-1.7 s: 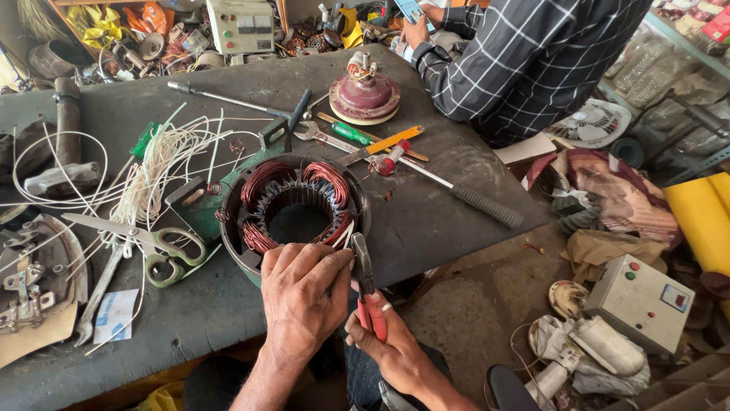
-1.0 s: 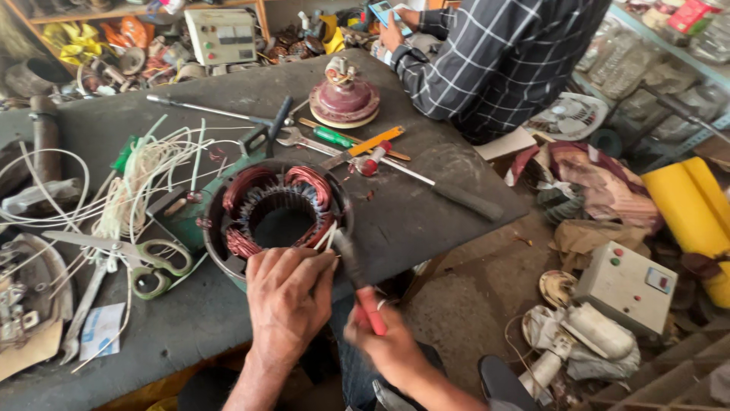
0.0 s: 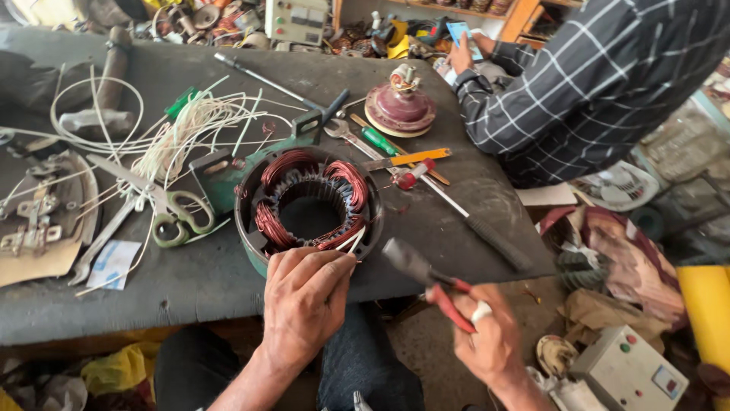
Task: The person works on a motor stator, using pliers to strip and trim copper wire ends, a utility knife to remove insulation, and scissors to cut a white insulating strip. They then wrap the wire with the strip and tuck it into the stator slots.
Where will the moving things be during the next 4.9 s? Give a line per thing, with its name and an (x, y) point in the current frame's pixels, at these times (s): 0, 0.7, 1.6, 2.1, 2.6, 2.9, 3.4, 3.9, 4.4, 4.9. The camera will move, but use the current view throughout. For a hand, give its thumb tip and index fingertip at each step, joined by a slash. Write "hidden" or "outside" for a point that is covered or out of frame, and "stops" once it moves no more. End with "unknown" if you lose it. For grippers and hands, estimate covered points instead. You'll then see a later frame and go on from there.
red-handled pliers: (436, 282) (421, 259) (428, 180) stops
left hand: (349, 268)/(351, 255) (352, 268)/(355, 259) (376, 262)/(370, 255) (370, 269)/(360, 252) (369, 265)/(356, 247) (374, 257)/(365, 242) (379, 226)/(379, 224) (374, 251)/(380, 237) (375, 240)/(372, 236) (371, 245)/(369, 237)
right hand: (460, 311)/(446, 290) (455, 272)/(461, 264) (475, 253)/(455, 236) (474, 247)/(465, 240) (394, 255)/(381, 246) (377, 239)/(377, 236) (384, 218)/(394, 209) (383, 228)/(390, 220) (387, 226)/(390, 219) (380, 230)/(382, 219)

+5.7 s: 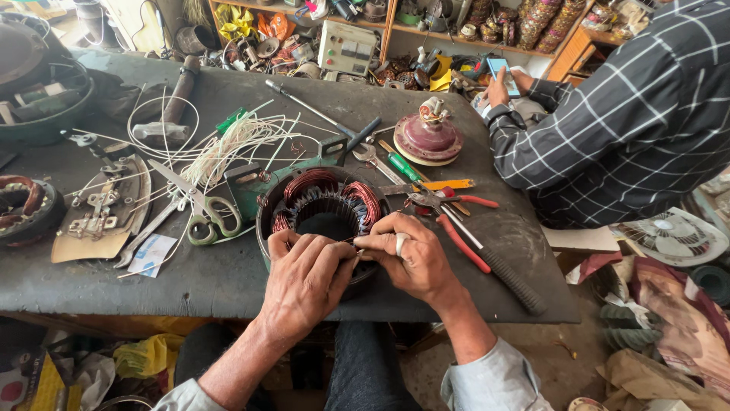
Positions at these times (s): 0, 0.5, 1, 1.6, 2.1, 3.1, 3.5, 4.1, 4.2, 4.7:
white-sleeved copper lead wire: (359, 252) (348, 256) (346, 249) (342, 252) (337, 252) (334, 254) (329, 255) (342, 246) (342, 247) (333, 252)
left hand: (354, 261)/(350, 250) (343, 265)/(340, 248) (332, 261)/(326, 256) (332, 260)/(329, 251) (326, 259)/(321, 253) (323, 262)/(308, 257) (319, 257)/(304, 251) (326, 255)/(320, 240) (321, 258)/(315, 243) (319, 259)/(313, 252)
right hand: (364, 254)/(360, 239) (358, 254)/(353, 246) (342, 251)/(346, 235) (354, 246)/(341, 239) (340, 249)/(340, 241) (336, 256)/(330, 241) (341, 251)/(329, 245) (347, 246)/(341, 226) (346, 249)/(348, 230) (342, 251)/(333, 241)

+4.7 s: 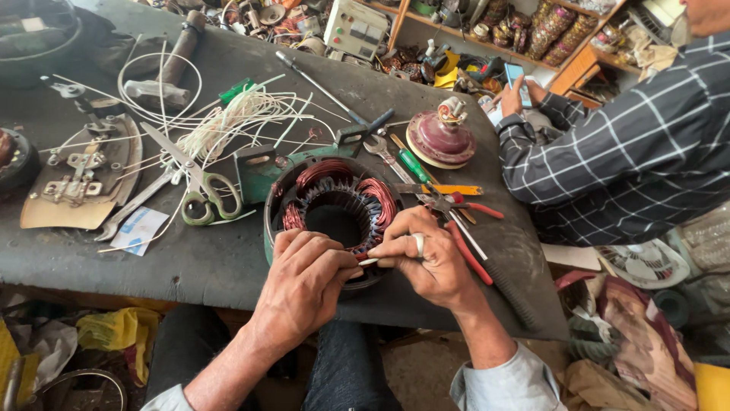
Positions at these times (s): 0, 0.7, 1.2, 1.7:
left hand: (355, 272)/(351, 264) (360, 269)/(355, 258) (346, 265)/(337, 246) (346, 263)/(332, 237)
right hand: (378, 264)/(373, 253) (371, 268)/(376, 237) (366, 258)/(368, 249) (360, 266)/(364, 250)

